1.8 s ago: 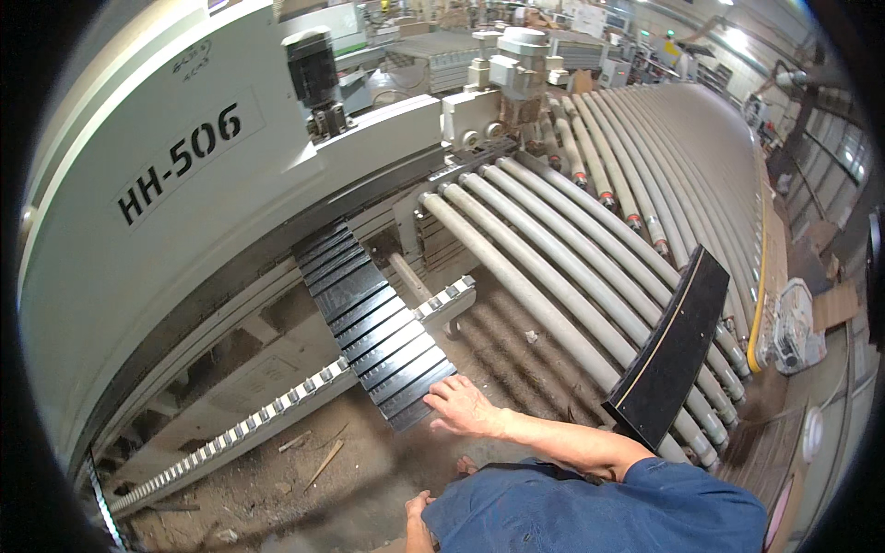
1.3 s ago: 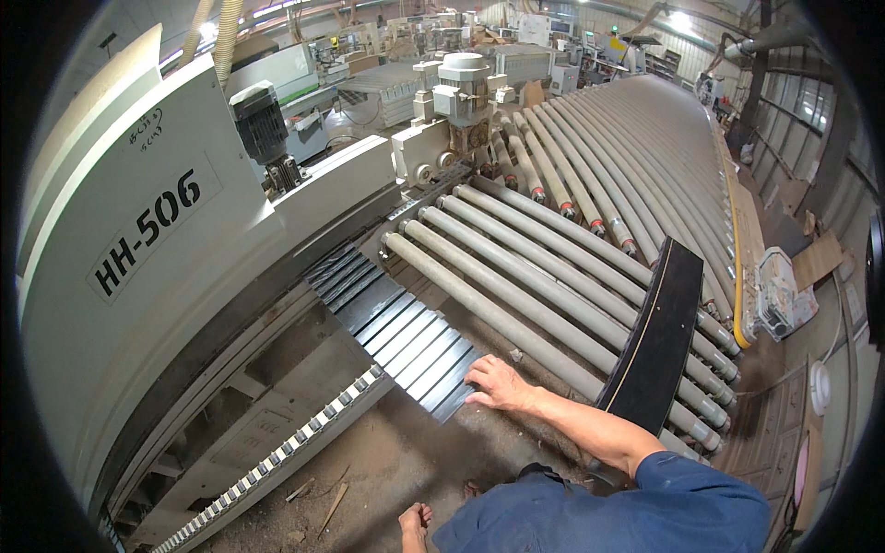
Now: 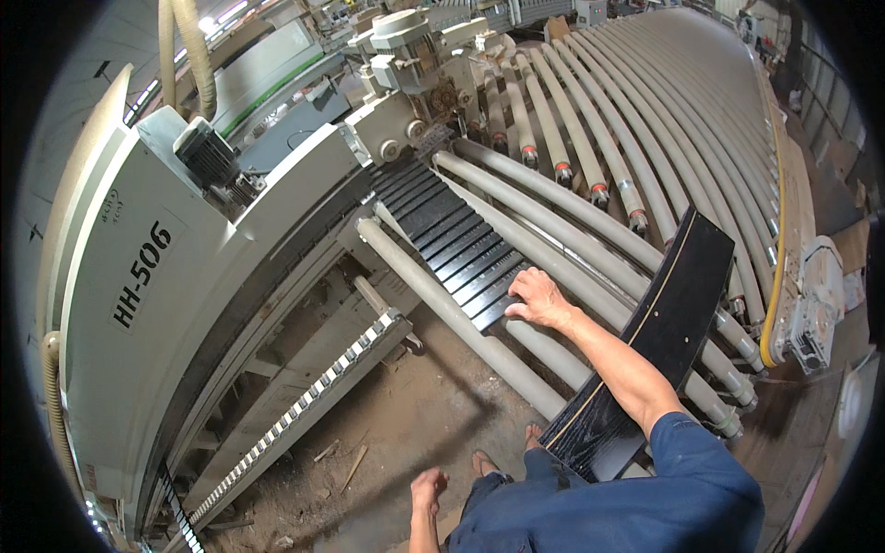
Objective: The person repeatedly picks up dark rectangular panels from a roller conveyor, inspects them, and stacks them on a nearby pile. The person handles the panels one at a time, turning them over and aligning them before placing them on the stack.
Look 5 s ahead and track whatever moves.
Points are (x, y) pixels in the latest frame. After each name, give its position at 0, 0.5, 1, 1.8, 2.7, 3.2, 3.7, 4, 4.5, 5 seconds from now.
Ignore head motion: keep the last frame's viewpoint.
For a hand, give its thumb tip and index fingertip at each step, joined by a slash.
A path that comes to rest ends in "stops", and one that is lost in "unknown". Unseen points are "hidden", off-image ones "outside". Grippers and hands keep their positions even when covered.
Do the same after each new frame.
black grooved wood panel: (454, 246) (472, 304) (474, 386) (656, 377) (656, 356) (646, 352) stops
left hand: (437, 473)/(440, 474) (435, 415)/(446, 400) (412, 482)/(421, 449) (531, 457)/(533, 445) (545, 449)/(564, 414) (452, 463)/(447, 449) (452, 504)/(459, 509) (464, 518)/(468, 524) (458, 502)/(464, 505) (439, 504)/(445, 505)
right hand: (509, 314)/(514, 294) (479, 435)/(486, 424) (508, 432)/(499, 416) (623, 437)/(639, 429) (639, 414)/(660, 403) (652, 384)/(680, 363) (552, 336)/(558, 310) (487, 341)/(484, 319) (460, 349)/(460, 327) (430, 371)/(420, 349)

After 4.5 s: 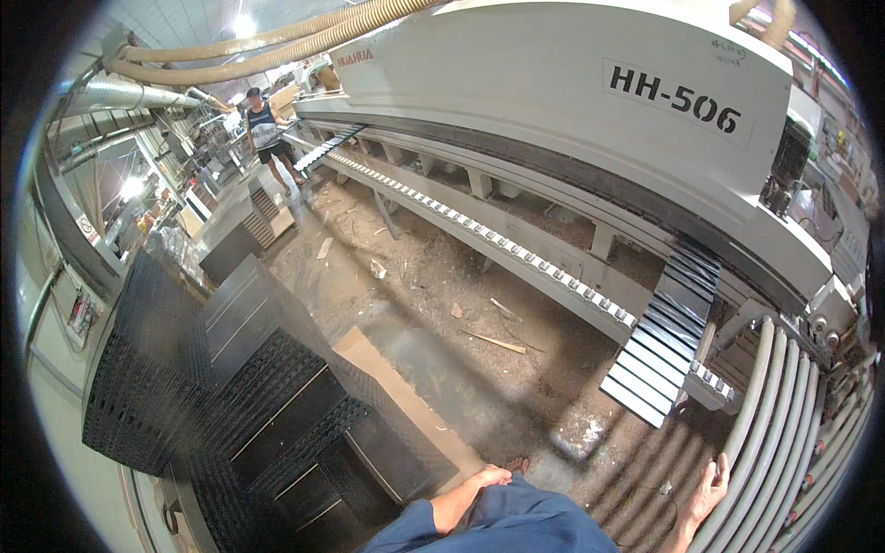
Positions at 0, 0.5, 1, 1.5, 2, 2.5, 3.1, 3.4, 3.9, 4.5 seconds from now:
black grooved wood panel: (669, 332) (669, 332) (727, 348) (769, 391) (791, 409) (786, 414) (778, 426) (775, 429) (770, 429) (753, 492)
left hand: (512, 473)/(508, 478) (507, 455)/(506, 460) (500, 448)/(499, 461) (503, 445)/(504, 452) (506, 469)/(508, 467) (527, 456)/(528, 461) (600, 419)/(580, 424) (626, 414)/(607, 418) (633, 428)/(637, 444) (712, 424)/(714, 448)
right hand: (712, 465)/(723, 456) (686, 442)/(703, 427) (697, 455)/(717, 439) (733, 492)/(750, 461) (743, 496)/(759, 469) (720, 503)/(739, 481) (692, 497)/(717, 479) (687, 498)/(718, 476) (680, 492)/(700, 474) (636, 494)/(683, 480)

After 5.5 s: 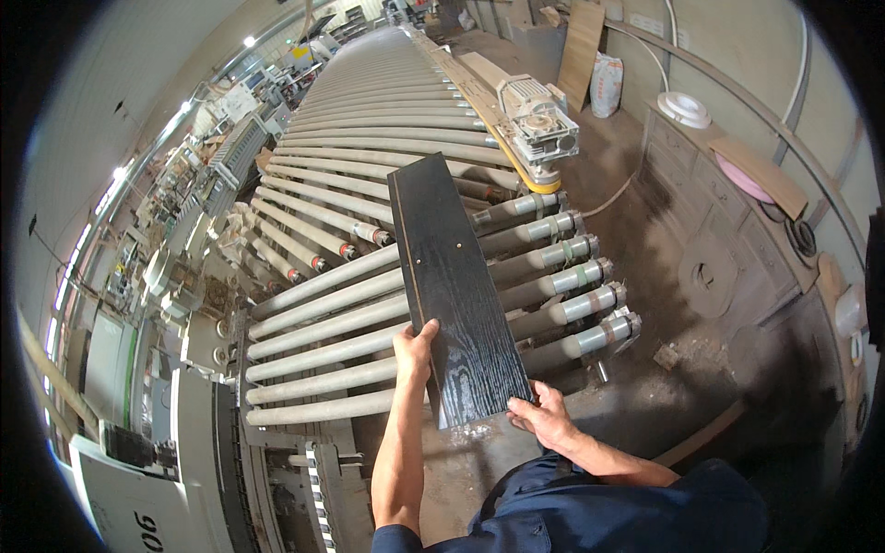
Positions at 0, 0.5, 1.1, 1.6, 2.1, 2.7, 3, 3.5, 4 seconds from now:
black grooved wood panel: (452, 288) (455, 288) (456, 284) (454, 286) (456, 339) (474, 401) (472, 382) (516, 303) (527, 294)
left hand: (436, 323)/(434, 323) (457, 390)/(423, 349) (473, 413)/(441, 367) (477, 399)/(480, 404) (483, 459)/(477, 454) outside/(475, 546) outside/(454, 544) (392, 449)/(366, 427) (406, 449)/(369, 436)
right hand: (512, 402)/(511, 394) (536, 400)/(547, 358) (529, 399)/(533, 356) (533, 347)/(537, 326) (532, 308)/(530, 281) (439, 269)/(460, 261) (448, 262)/(473, 273) (607, 193)/(583, 177) (613, 204)/(589, 191)

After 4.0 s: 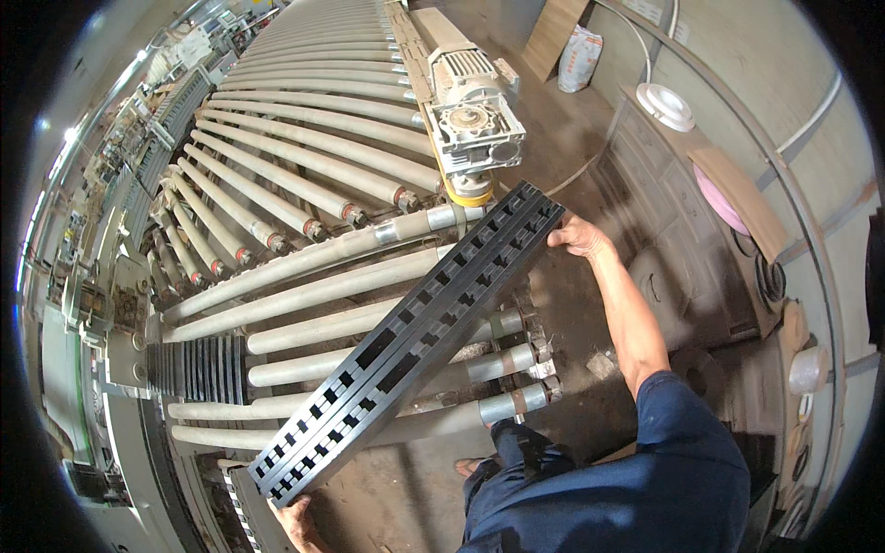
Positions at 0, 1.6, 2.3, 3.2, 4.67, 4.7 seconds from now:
black grooved wood panel: (422, 353) (461, 440) outside outside outside outside
pair of black wood-grain panels: (394, 329) (415, 484) outside hidden hidden hidden
left hand: (302, 499)/(271, 478) outside (689, 542)/(692, 535) outside/(689, 548) outside outside
right hand: (553, 242)/(525, 211) (411, 196)/(410, 200) outside outside outside outside

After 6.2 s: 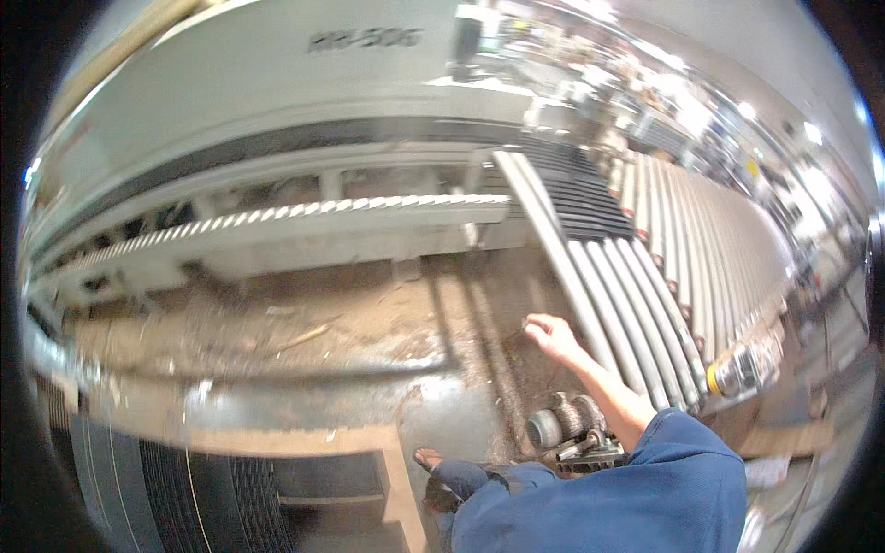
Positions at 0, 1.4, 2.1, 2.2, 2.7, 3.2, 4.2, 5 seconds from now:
black grooved wood panel: (588, 191) (611, 198) (619, 250) (629, 258) (658, 276) (669, 293) hidden hidden
black grooved wood panel: (280, 281) (280, 281) (568, 237) (589, 230) (676, 229) (648, 277) (663, 269) (675, 271)
left hand: outside (509, 275)/(503, 275) (524, 268)/(531, 251) (537, 259)/(549, 244) (604, 270)/(618, 249) (575, 332)/(594, 301) (546, 324)/(570, 303) (552, 313)/(572, 299)
right hand: (525, 330)/(525, 323) (584, 296)/(592, 285) (534, 379)/(553, 373) (535, 367)/(553, 364) (566, 330)/(581, 329) (558, 345)/(595, 347) (568, 360)/(603, 348) (584, 357)/(607, 340)

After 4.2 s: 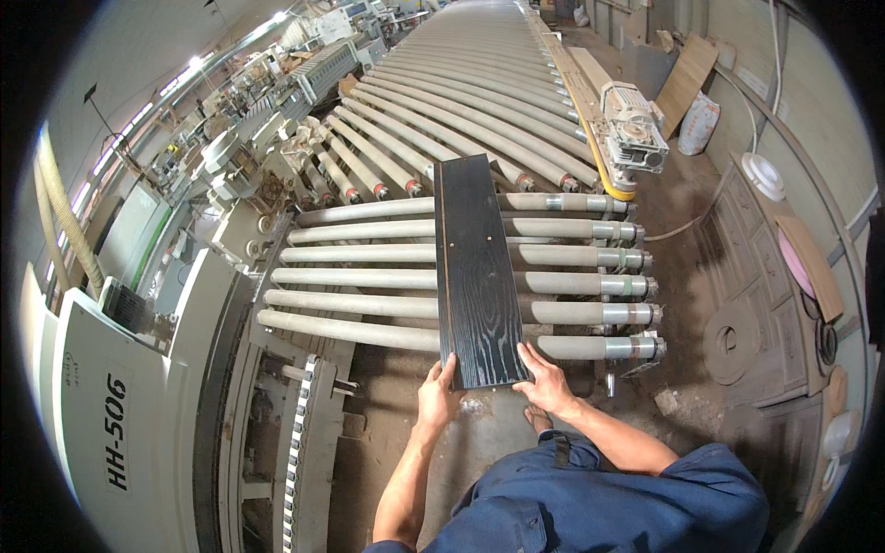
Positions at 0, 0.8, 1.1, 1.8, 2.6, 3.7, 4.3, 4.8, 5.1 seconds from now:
black grooved wood panel: (476, 270) (481, 256) (481, 268) (488, 256) (489, 255) (450, 322) stops
left hand: (466, 394)/(453, 358) (455, 378)/(449, 350) (446, 399)/(445, 375) (445, 378)/(445, 352) (454, 376)/(452, 347) (467, 465)/(465, 467) (466, 486)/(467, 485) (434, 471)/(438, 457) (422, 472)/(428, 459)
right hand: (517, 390)/(523, 345) (522, 369)/(516, 335) (517, 396)/(507, 370) (512, 386)/(504, 356) (521, 379)/(515, 349) (517, 473)/(516, 485) (458, 495)/(491, 506) (436, 482)/(431, 482) (456, 492)/(430, 490)

